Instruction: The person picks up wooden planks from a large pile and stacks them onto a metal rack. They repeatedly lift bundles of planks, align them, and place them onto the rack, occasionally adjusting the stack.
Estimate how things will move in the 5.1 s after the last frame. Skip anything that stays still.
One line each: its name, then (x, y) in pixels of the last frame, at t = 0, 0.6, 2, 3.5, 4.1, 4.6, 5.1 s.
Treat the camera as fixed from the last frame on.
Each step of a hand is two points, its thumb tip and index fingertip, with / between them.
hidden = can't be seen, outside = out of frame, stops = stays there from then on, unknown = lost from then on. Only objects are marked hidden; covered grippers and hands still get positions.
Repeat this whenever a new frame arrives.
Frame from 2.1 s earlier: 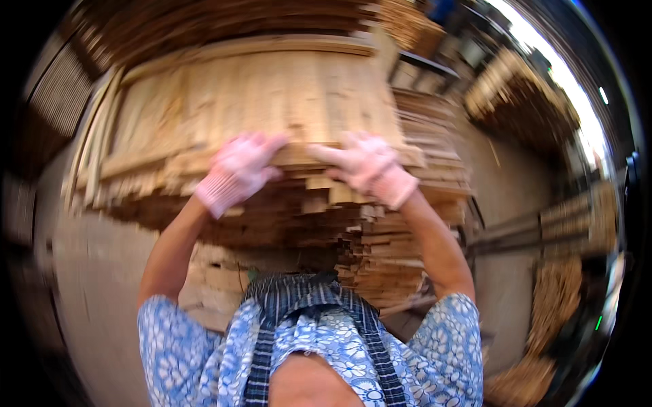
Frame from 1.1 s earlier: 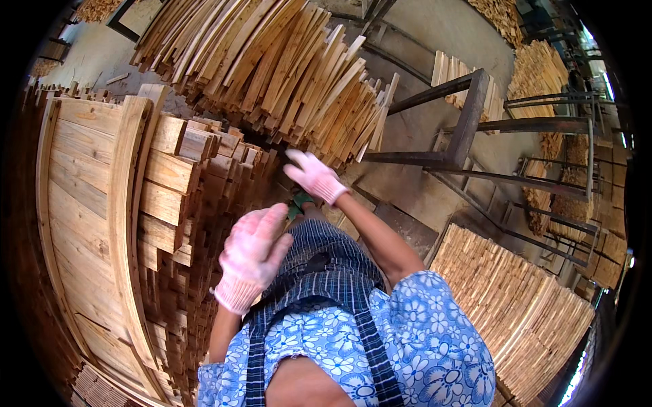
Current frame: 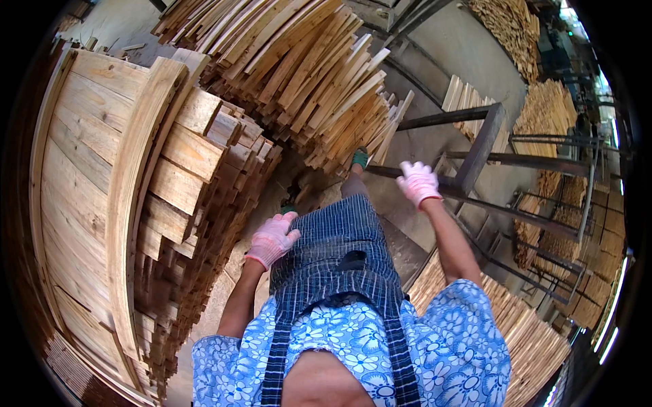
bundle of wooden planks: hidden (310, 51) (304, 29) (339, 0) (48, 261) (92, 302) (88, 289)
left hand: (296, 232)/(291, 215) (305, 79)/(296, 79) (279, 85)/(282, 100) (380, 49)/(313, 41) (89, 319)/(92, 271) (66, 333)/(59, 340) (361, 86)/(346, 69)
right hand: (400, 182)/(406, 167) (446, 173)/(447, 161) (323, 40)/(335, 41) (400, 15)/(367, 22) (27, 125)/(55, 159) (66, 265)/(60, 244) (311, 61)/(314, 54)

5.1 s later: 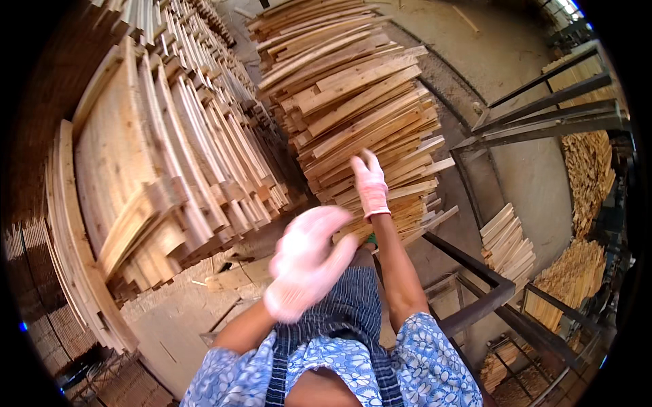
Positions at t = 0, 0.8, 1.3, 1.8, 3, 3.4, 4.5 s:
bundle of wooden planks: (367, 137) (380, 136) (382, 152) (385, 163) (152, 173) (122, 200) hidden
left hand: (348, 243)/(345, 219) (331, 157)/(320, 153) (352, 168)/(334, 162) (364, 171)/(361, 165) (105, 250)/(95, 212) (70, 232)/(52, 223) (322, 157)/(295, 161)
right hand: (355, 158)/(366, 148) (371, 154)/(385, 167) (389, 168)/(379, 171) (410, 180)/(398, 176) (117, 129)/(118, 121) (85, 174)/(107, 118) (381, 182)/(388, 185)

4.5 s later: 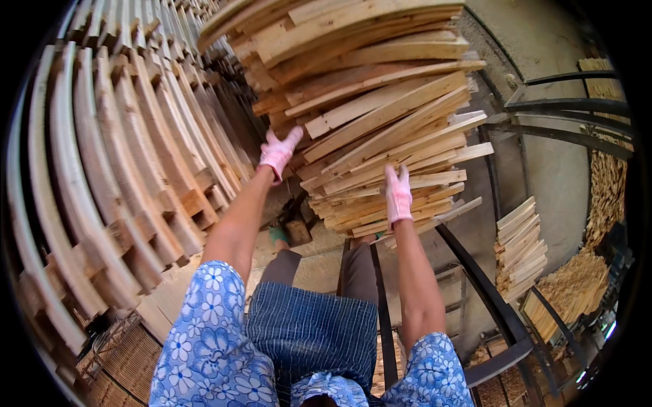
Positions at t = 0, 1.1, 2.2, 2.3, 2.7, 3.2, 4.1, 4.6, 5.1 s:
bundle of wooden planks: (387, 132) (395, 142) (390, 148) (388, 147) (397, 155) (395, 166) (390, 193) (392, 241) (569, 180)
left hand: (301, 129)/(266, 133) (357, 111)/(357, 76) (350, 114)/(341, 89) (357, 122)/(342, 101) (381, 171)/(359, 134) (384, 174)/(367, 138) (367, 207)/(348, 175) (382, 279)/(377, 218) outside/(233, 310)
right hand: (387, 167)/(397, 168) (391, 145)/(398, 149) (407, 174)/(391, 166) (400, 171)/(388, 162) (400, 177)/(383, 170) (407, 190)/(395, 183) (401, 223)/(385, 208) (411, 283)/(394, 259) (461, 378)/(529, 302)

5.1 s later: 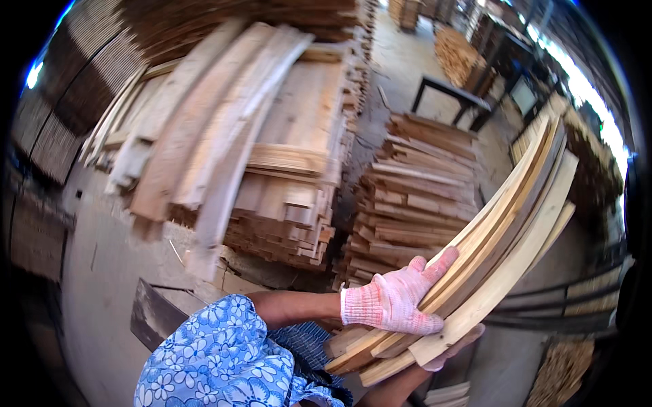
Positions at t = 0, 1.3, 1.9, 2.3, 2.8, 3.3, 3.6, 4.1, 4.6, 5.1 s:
bundle of wooden planks: (484, 259) (225, 126) (166, 102) stops
bundle of wooden planks: (427, 280) (427, 280) (427, 280) (427, 280) (409, 271) (415, 283) (411, 294) (422, 290) (426, 290) (409, 290)
left hand: (436, 324)/(447, 244) (196, 14)/outside (424, 302)/(412, 295) (349, 268)/(333, 273) (345, 280)/(340, 272) (337, 300)/(325, 296) (390, 276)/(390, 261) (401, 285)/(417, 259) (390, 294)/(385, 276) (385, 294)/(385, 293)
right hand: (450, 340)/(475, 312) (214, 64)/(254, 16) (389, 328)/(389, 325) (377, 316)/(371, 322) (389, 313)/(384, 318) (389, 324)/(395, 335) (392, 325)/(397, 330) (403, 317)/(405, 320) (406, 320)/(399, 316) (401, 326)/(394, 318)

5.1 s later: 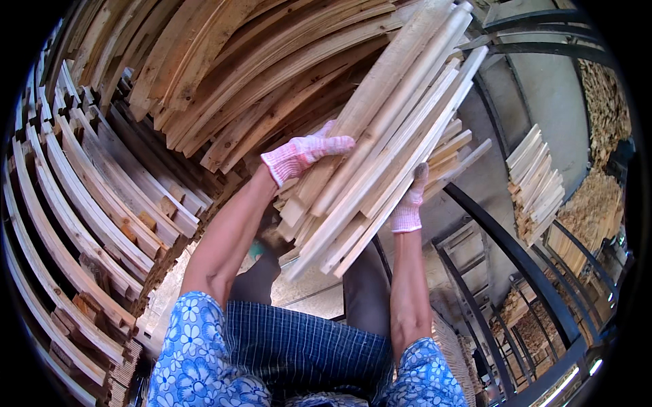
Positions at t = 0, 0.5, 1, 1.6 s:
bundle of wooden planks: (377, 148) (371, 268) hidden hidden
left hand: (345, 147)/(348, 130) (312, 281)/(299, 213) unknown
right hand: (426, 167)/(401, 148) (417, 271)/(377, 233) unknown

